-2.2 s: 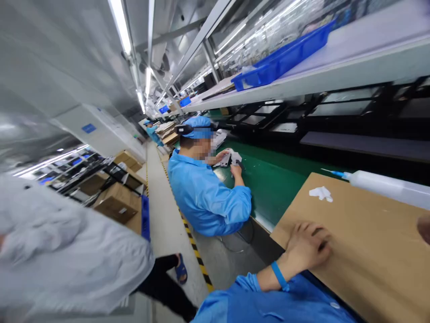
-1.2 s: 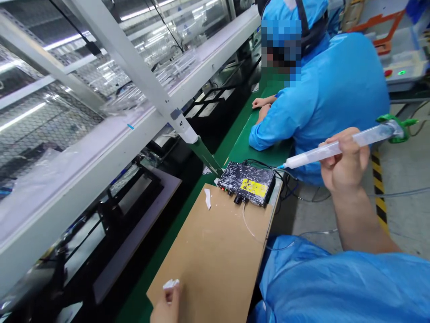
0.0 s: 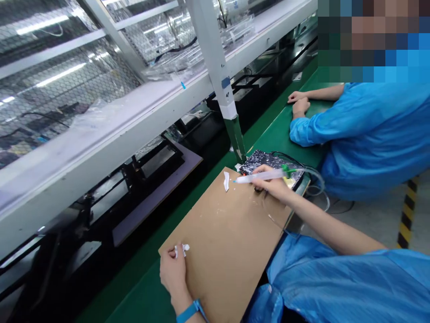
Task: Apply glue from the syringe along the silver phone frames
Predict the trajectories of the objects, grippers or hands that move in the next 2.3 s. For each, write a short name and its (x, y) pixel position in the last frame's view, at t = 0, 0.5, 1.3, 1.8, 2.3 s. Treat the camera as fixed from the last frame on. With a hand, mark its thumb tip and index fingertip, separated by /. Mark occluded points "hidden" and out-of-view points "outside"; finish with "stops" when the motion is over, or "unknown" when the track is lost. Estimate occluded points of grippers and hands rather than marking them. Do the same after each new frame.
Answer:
glue syringe with green cap: (265, 176) (244, 187) (236, 183) (235, 181) (245, 186)
crumpled white tissue: (182, 249) (189, 245) hidden hidden (188, 242)
left hand: (177, 241)/(175, 250) (184, 240)/(184, 241) unknown
right hand: (249, 178)/(252, 175) (231, 186)/(233, 185) (228, 183)/(233, 183) (225, 182)/(230, 180) (229, 186)/(234, 187)

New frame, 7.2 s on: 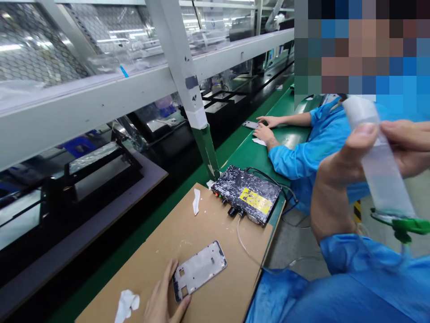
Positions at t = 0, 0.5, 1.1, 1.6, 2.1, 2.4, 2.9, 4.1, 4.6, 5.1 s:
glue syringe with green cap: (380, 166) (328, 184) (221, 242) (211, 237) (212, 235) (212, 235) (213, 233) (214, 230) stops
crumpled white tissue: (126, 305) (126, 305) (132, 307) (137, 304) stops
silver phone frame: (200, 270) (199, 260) (203, 279) stops
left hand: (183, 294)/(175, 261) (191, 261)/(171, 252) (137, 294)/(131, 294) (148, 287)/(140, 294) (198, 280)/(194, 268) stops
right hand: (330, 143)/(316, 133) (293, 161)/(287, 155) (198, 250)/(202, 241) (189, 256)/(197, 246) (190, 253)/(202, 245) (192, 252)/(202, 246) (191, 250)/(203, 244) (195, 246)/(205, 239) stops

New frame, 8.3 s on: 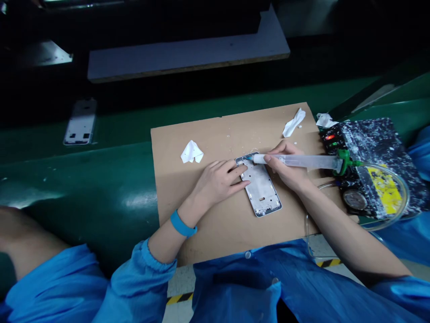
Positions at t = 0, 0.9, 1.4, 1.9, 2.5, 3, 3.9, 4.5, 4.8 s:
glue syringe with green cap: (299, 161) (303, 160) (305, 158) (303, 158) (302, 158) (312, 156) (312, 155) (327, 155) (332, 150)
silver phone frame: (259, 186) (260, 185) (260, 185) (259, 185) (263, 186) (272, 180) (294, 65) stops
silver phone frame: (81, 122) (81, 122) (81, 122) (81, 122) (81, 122) (81, 122) (143, 101) (278, 184) (309, 194)
left hand: (250, 181)/(245, 170) (249, 182)/(245, 169) (249, 181)/(245, 169) (248, 181)/(245, 170) (246, 181)/(242, 170) (247, 195)/(246, 173) (147, 121)/(117, 100) (211, 169)/(239, 150) (252, 168)/(251, 147)
right hand: (262, 156)/(272, 159) (265, 156)/(276, 160) (268, 156)/(278, 158) (267, 154)/(277, 158) (266, 153)/(275, 158) (287, 139)/(286, 150) (289, 139)/(289, 150) (305, 133)/(303, 143) (307, 131)/(303, 132)

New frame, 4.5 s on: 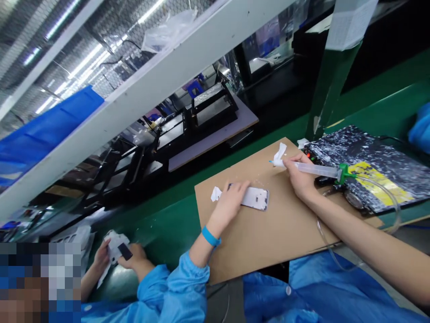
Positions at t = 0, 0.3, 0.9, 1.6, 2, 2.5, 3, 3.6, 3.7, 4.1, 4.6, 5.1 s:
glue syringe with green cap: (310, 168) (308, 164) (298, 172) (291, 176) stops
silver phone frame: (249, 196) (266, 198) (248, 200) stops
left hand: (232, 200)/(248, 183) (262, 193)/(256, 178) (270, 195)/(257, 178) (273, 195)/(258, 180) stops
right hand: (282, 159)/(289, 165) (279, 158)/(284, 158) (266, 176)/(274, 175) (262, 183)/(270, 181) (263, 182)/(271, 181) stops

